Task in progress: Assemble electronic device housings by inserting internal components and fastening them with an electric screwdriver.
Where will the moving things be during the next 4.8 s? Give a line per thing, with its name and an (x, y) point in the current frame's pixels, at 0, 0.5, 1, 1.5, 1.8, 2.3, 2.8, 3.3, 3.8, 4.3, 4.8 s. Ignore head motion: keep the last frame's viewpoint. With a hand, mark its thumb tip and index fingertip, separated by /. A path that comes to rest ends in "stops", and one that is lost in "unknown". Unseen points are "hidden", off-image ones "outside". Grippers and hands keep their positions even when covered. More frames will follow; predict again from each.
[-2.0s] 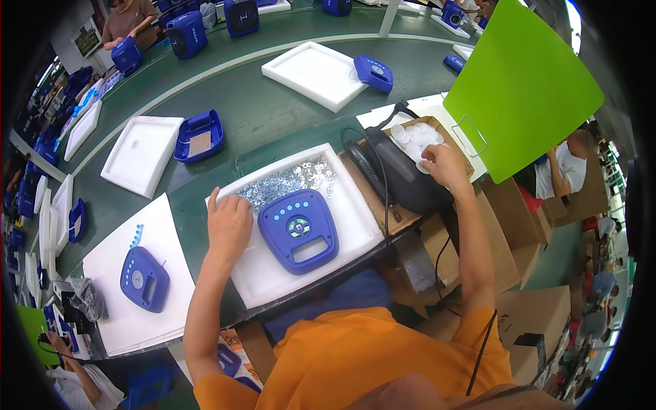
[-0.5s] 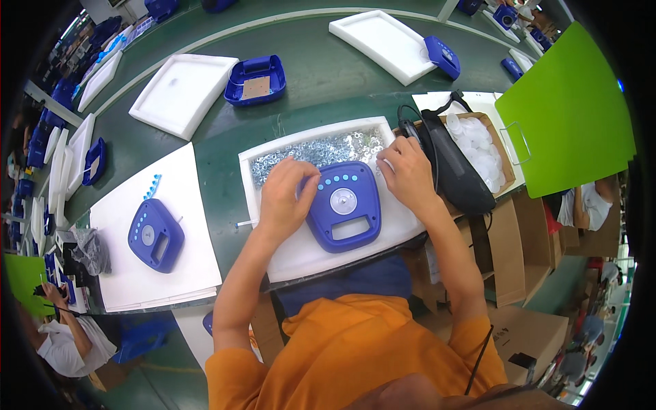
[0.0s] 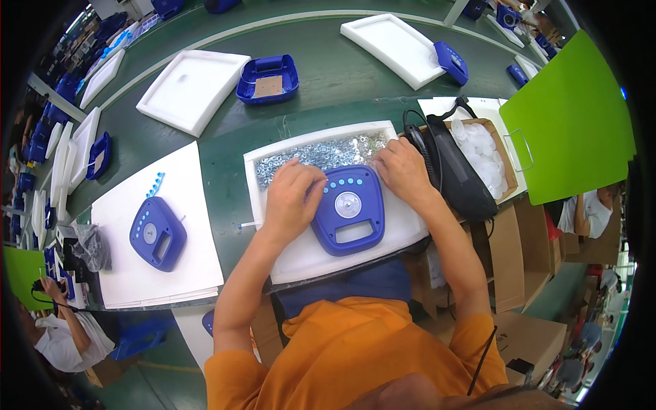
black electric screwdriver: (421, 150) (421, 150) (421, 150) (421, 150) (421, 150) (421, 150) (421, 150) (420, 147) (467, 145) (427, 182) (375, 173)
left hand: (321, 182)/(320, 179) (335, 192)/(334, 188) (341, 203)/(344, 198) (337, 215)/(343, 209) (330, 217)/(339, 209) (329, 214)/(341, 204) (328, 217)/(340, 207) (330, 220)/(337, 212) (332, 215)/(338, 208) (334, 217)/(341, 210) (338, 219)/(339, 211)
right hand: (378, 162)/(379, 159) (363, 205)/(364, 200) (365, 214)/(362, 206) (376, 216)/(377, 209) (355, 242)/(356, 215) (350, 250)/(355, 222) (351, 249)/(356, 221) (412, 177)/(419, 163) (453, 148)/(464, 140) (406, 171)/(420, 157) (349, 181)/(368, 160)

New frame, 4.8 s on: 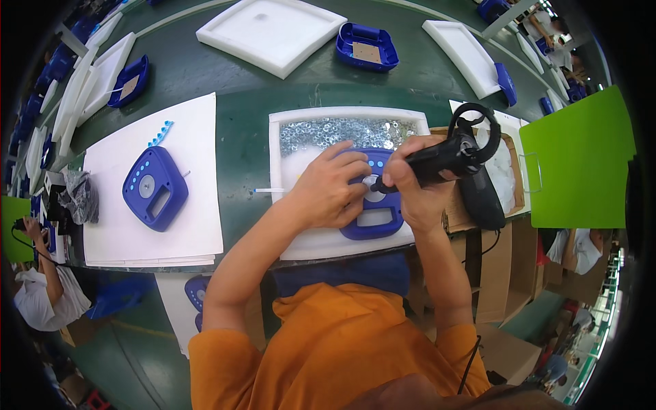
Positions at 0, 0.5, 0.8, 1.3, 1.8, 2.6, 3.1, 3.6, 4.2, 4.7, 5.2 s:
blue plastic housing: (370, 193) (370, 193) (370, 193) (370, 193) (381, 194) (396, 20) stops
blue plastic housing: (367, 47) (367, 47) (367, 47) (367, 47) (367, 47) (398, 53) (416, 69) (416, 161) (374, 193) stops
black electric screwdriver: (430, 164) (432, 161) (436, 161) (473, 150) (459, 144) (456, 154) stops
translucent white disc: (372, 188) (372, 188) (372, 188) (372, 188) (384, 189) (398, 14) stops
left hand: (358, 202)/(360, 194) (356, 202)/(359, 194) (356, 200)/(360, 192) (354, 199)/(357, 195) (342, 238)/(346, 223) (363, 69)/(370, 51) (385, 52)/(385, 57) (333, 106)/(352, 123) (296, 159)/(294, 160) (291, 147)/(291, 149) (324, 130)/(326, 129)
right hand: (390, 165)/(412, 148) (379, 166)/(402, 152) (387, 178)/(404, 150) (462, 150)/(473, 142) (432, 160)/(445, 151) (405, 185)/(413, 179) (424, 173)/(436, 157) (431, 165)/(434, 138) (401, 181)/(401, 185) (421, 177)/(424, 175) (478, 144)/(479, 129)

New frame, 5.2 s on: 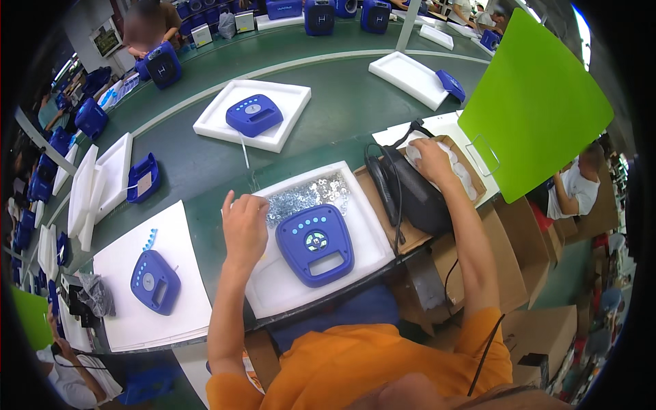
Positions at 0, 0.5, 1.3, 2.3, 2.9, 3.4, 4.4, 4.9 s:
left hand: (263, 209)/(263, 208) (275, 215)/(273, 215) (291, 229)/(290, 228) (295, 230)/(294, 228) (308, 240)/(308, 236) (311, 250)/(316, 244) (297, 249)/(312, 239) (300, 252)/(311, 240)
right hand: (417, 158)/(412, 144) (414, 162)/(412, 156) (328, 250)/(325, 241) (341, 206)/(342, 202) (332, 248)/(327, 241) (339, 249)/(338, 242) (327, 286)/(326, 256) (329, 285)/(327, 256)

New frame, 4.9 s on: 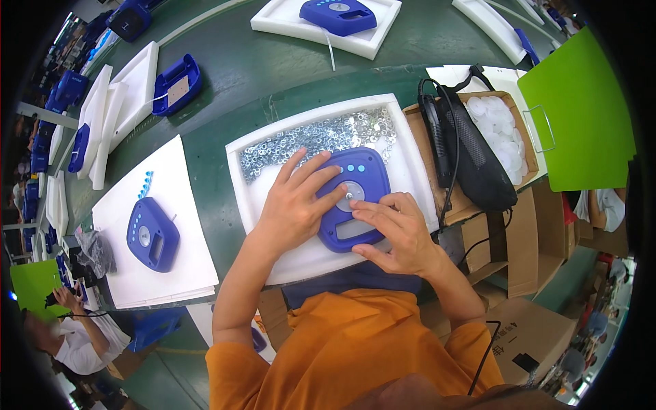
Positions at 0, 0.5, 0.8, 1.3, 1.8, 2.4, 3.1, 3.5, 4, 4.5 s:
black electric screwdriver: (435, 133) (435, 133) (435, 133) (435, 133) (434, 126) (463, 169) (373, 190) (375, 176) (370, 174) (380, 172)
right hand: (357, 250)/(359, 215) (356, 248)/(359, 215) (357, 246)/(359, 215) (359, 238)/(360, 209) (429, 142)/(447, 132) (452, 151)/(456, 124) (336, 200)/(354, 171) (345, 185)/(363, 157) (328, 181)/(348, 160) (337, 204)/(347, 158)

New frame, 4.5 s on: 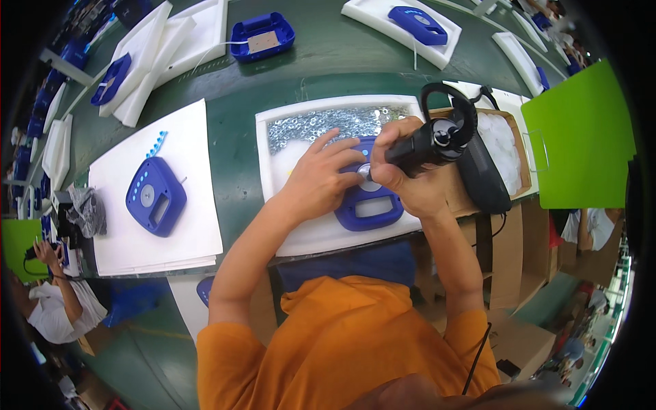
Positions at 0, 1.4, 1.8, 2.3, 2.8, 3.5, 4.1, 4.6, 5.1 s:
blue plastic housing: (368, 183) (395, 72) (420, 26) stops
blue plastic housing: (261, 37) (261, 37) (281, 29) (309, 57) (354, 165) (363, 183) stops
black electric screwdriver: (420, 147) (449, 132) stops
translucent white disc: (368, 177) (394, 61) (424, 20) stops
left hand: (343, 184)/(359, 181) (354, 112)/(354, 98) (282, 56)/(279, 47) (288, 50)/(285, 52) (315, 125)/(316, 134) (270, 160)/(270, 152) (269, 148)/(270, 149) (273, 134)/(276, 136) (329, 136)/(331, 135)
right hand: (371, 174)/(384, 136) (407, 169)/(410, 166) (397, 174)/(400, 172) (400, 168)/(404, 163) (392, 160)/(399, 125) (393, 172)/(401, 173) (418, 161)/(421, 160) (479, 122)/(480, 117) (486, 131)/(486, 129)

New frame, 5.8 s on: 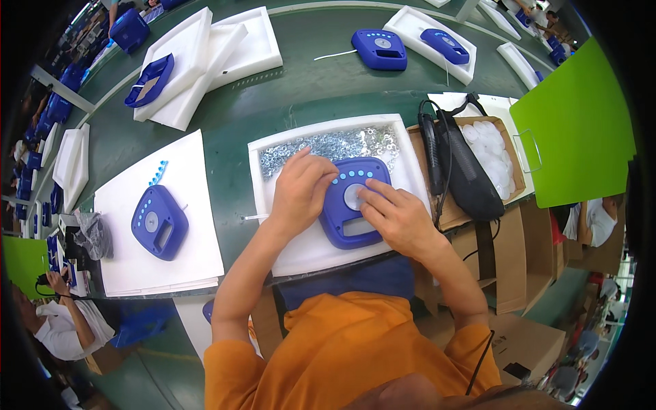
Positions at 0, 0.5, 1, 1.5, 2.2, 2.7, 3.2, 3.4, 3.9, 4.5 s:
left hand: (331, 175)/(332, 173) (326, 164)/(326, 162) (323, 167)/(322, 164) (328, 173)/(328, 168) (352, 198)/(355, 191) (348, 208)/(355, 203) (338, 208)/(346, 199) unknown
right hand: (372, 215)/(368, 206) (391, 154)/(393, 151) (384, 155)/(387, 151) (387, 160)/(392, 160) (371, 207)/(372, 201) (380, 209)/(385, 204) (357, 238)/(362, 215) stops

